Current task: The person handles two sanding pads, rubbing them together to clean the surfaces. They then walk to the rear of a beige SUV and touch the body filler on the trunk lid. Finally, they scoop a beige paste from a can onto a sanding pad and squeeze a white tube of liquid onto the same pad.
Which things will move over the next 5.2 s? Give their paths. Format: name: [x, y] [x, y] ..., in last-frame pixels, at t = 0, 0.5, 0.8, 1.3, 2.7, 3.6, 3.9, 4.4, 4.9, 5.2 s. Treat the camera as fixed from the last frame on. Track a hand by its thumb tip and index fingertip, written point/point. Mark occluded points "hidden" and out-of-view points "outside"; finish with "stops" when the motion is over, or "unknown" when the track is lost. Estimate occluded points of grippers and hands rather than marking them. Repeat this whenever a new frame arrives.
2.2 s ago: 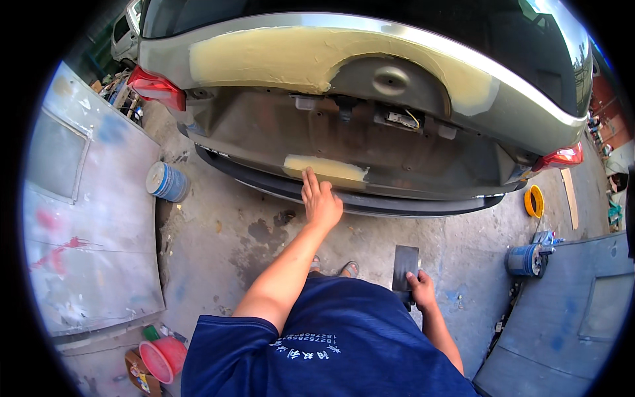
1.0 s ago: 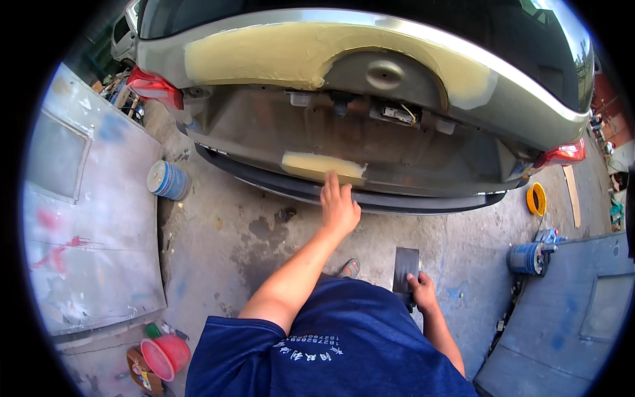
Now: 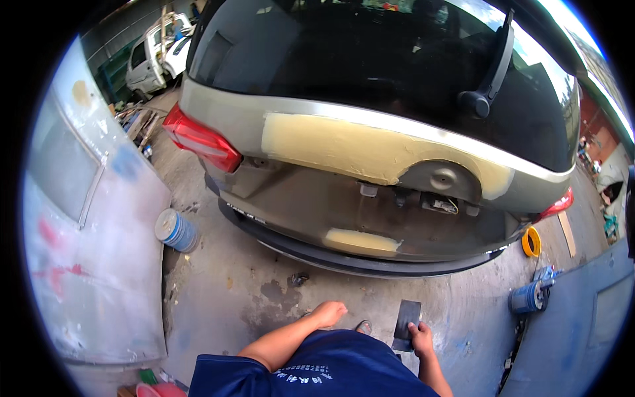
larger clean dark rectangular pad: [407, 319] [369, 341] [364, 358] [345, 369] [199, 365] [158, 343] [161, 334] [153, 342] stops
smaller stained gray pad: [402, 345] [354, 366] [345, 380] [318, 388] [195, 391] [152, 364] [150, 360] [147, 354] [144, 349] [155, 365]
left hand: [346, 311]/[342, 311] [312, 301]/[307, 298] [328, 324]/[319, 322] [323, 352]/[327, 347] [207, 355]/[209, 376] [156, 345]/[166, 348] [157, 336]/[165, 337] [149, 340]/[161, 342] [146, 345]/[161, 352] [150, 342]/[163, 347]
right hand: [410, 324]/[409, 330] [369, 347]/[368, 350] [362, 365]/[361, 366] [344, 381]/[337, 381] [197, 396]/outside [147, 360]/[159, 372] [142, 342]/[146, 345] [151, 354]/[157, 357] [148, 353]/[154, 357] [160, 371]/[160, 372]

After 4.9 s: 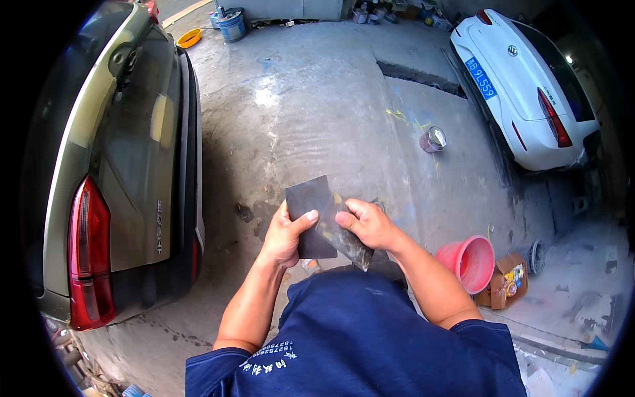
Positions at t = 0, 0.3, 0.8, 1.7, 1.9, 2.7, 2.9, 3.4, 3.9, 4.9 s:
larger clean dark rectangular pad: [312, 209] [296, 200] [301, 220] [305, 251] [311, 255] [319, 240] [335, 258] [310, 240] [361, 202] [349, 192]
smaller stained gray pad: [346, 236] [361, 217] [362, 195] [350, 215] [345, 216] [334, 208] [341, 199] [311, 188] [296, 185] [305, 197]
left hand: [317, 215]/[313, 197] [301, 206]/[294, 189] [284, 200]/[293, 208] [312, 218]/[305, 226] [319, 219]/[317, 213] [316, 205]/[319, 217] [336, 226]/[334, 236] [308, 197]/[310, 200] [302, 195]/[297, 186] [321, 208]/[324, 195]
right hand: [335, 215]/[348, 221] [355, 198]/[365, 209] [360, 173]/[376, 185] [351, 200]/[365, 206] [344, 201]/[360, 210] [342, 207]/[338, 202] [353, 194]/[345, 191] [359, 204]/[355, 193] [357, 206]/[355, 199] [348, 200]/[351, 178]

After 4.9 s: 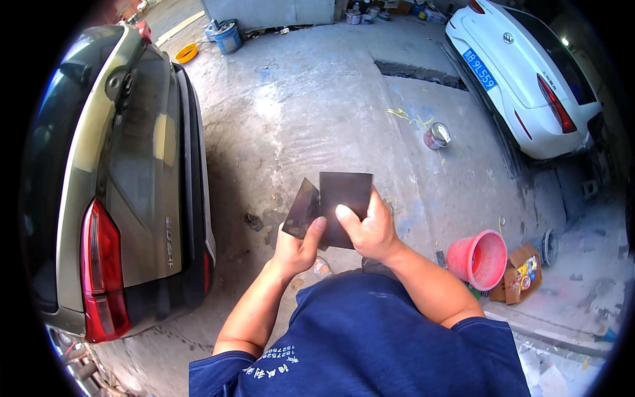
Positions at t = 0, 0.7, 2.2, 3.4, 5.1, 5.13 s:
larger clean dark rectangular pad: [345, 200] [352, 194] [344, 185] [342, 197] [339, 192] [338, 188]
smaller stained gray pad: [303, 208] [310, 209] [304, 217] [303, 208] [311, 218] [309, 217]
left hand: [319, 218]/[322, 205] [319, 217]/[329, 211] [311, 219]/[306, 195] [311, 216]/[306, 191] [317, 217]/[312, 196] [317, 219]/[313, 198]
right hand: [344, 209]/[347, 187] [350, 201]/[352, 181] [343, 196]/[352, 171] [341, 206]/[351, 181] [342, 200]/[351, 179] [341, 198]/[350, 177]

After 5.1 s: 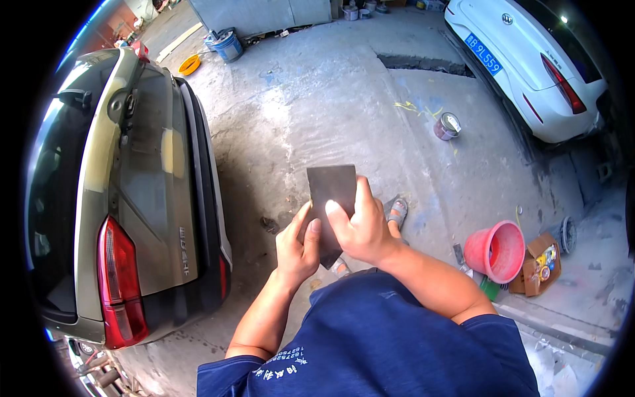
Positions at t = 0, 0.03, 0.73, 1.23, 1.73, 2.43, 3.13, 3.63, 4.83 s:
larger clean dark rectangular pad: [331, 197] [330, 193] [344, 186] [347, 196] [343, 191] [365, 152] [362, 207] [338, 189] [354, 193]
smaller stained gray pad: [309, 223] [307, 222] [315, 220] [315, 217] [310, 214] [316, 233] [309, 219] [328, 232] [330, 262]
left hand: [314, 222]/[308, 201] [315, 224]/[310, 203] [320, 224]/[316, 202] [317, 222]/[315, 201] [311, 219]/[310, 199] [305, 212]/[311, 211] [298, 205]/[302, 196] [327, 217]/[329, 210] [344, 229]/[344, 225]
right hand: [335, 204]/[343, 182] [334, 202]/[342, 180] [343, 193]/[352, 176] [347, 198]/[359, 187] [343, 195]/[354, 180] [365, 153]/[367, 137] [367, 201]/[365, 184] [340, 215]/[349, 218] [357, 198]/[362, 161]

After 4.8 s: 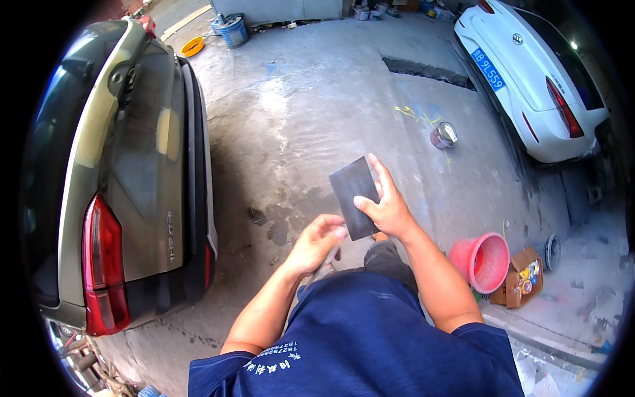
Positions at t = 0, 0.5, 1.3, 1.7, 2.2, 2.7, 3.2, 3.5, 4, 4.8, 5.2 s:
larger clean dark rectangular pad: [355, 194] [351, 214] [349, 178] [297, 183] [278, 187] [301, 193] [283, 183] [285, 182] [306, 188] [306, 194] [354, 211]
smaller stained gray pad: [325, 260] [292, 223] [331, 256] [313, 236] [348, 204] [337, 199] [339, 226] [328, 217] [337, 218] [357, 210] [340, 187]
left hand: [342, 228]/[342, 224] [295, 190]/[302, 199] [340, 217]/[339, 228] [299, 191]/[315, 209] [260, 180]/[267, 179] [287, 187]/[295, 172] [271, 182]/[272, 162] [280, 194]/[281, 173] [299, 196]/[308, 176] [300, 188]/[296, 179] [352, 215]/[352, 207]
right hand: [359, 199]/[367, 162] [354, 219]/[354, 183] [354, 176]/[359, 155] [320, 217]/[312, 203] [349, 197]/[359, 166] [341, 187]/[333, 172] [345, 216]/[338, 194] [330, 209]/[318, 192] [340, 205]/[332, 186] [363, 212]/[356, 201] [366, 224]/[374, 226]

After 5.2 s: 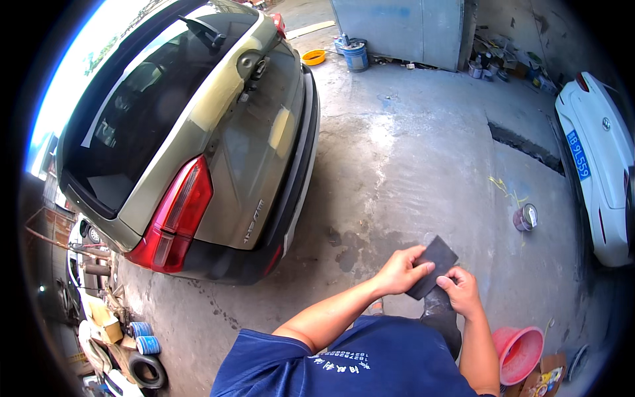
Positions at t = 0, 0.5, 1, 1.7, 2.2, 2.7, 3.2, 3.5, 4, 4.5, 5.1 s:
larger clean dark rectangular pad: [434, 264] [466, 270] [523, 211] [536, 186] [545, 184] [533, 201] [515, 190] [512, 193] [516, 189] [518, 186] [522, 188]
smaller stained gray pad: [429, 239] [484, 240] [536, 243] [548, 196] [565, 195] [551, 205] [527, 194] [531, 200] [526, 192] stops
left hand: [431, 267]/[433, 260] [475, 258]/[470, 257] [524, 199]/[520, 203] [545, 186]/[543, 189] [550, 185]/[548, 188] [533, 191]/[532, 199] [515, 185]/[514, 183] [511, 186]/[511, 185] [516, 184]/[513, 181] [518, 181]/[515, 178] [521, 183]/[519, 180]
right hand: [439, 278]/[444, 283] [487, 253]/[485, 254] [540, 235]/[539, 245] [549, 196]/[548, 200] [567, 194]/[565, 198] [554, 207]/[553, 205] [529, 200]/[530, 194] [535, 197]/[528, 192] [527, 195]/[526, 189] stops

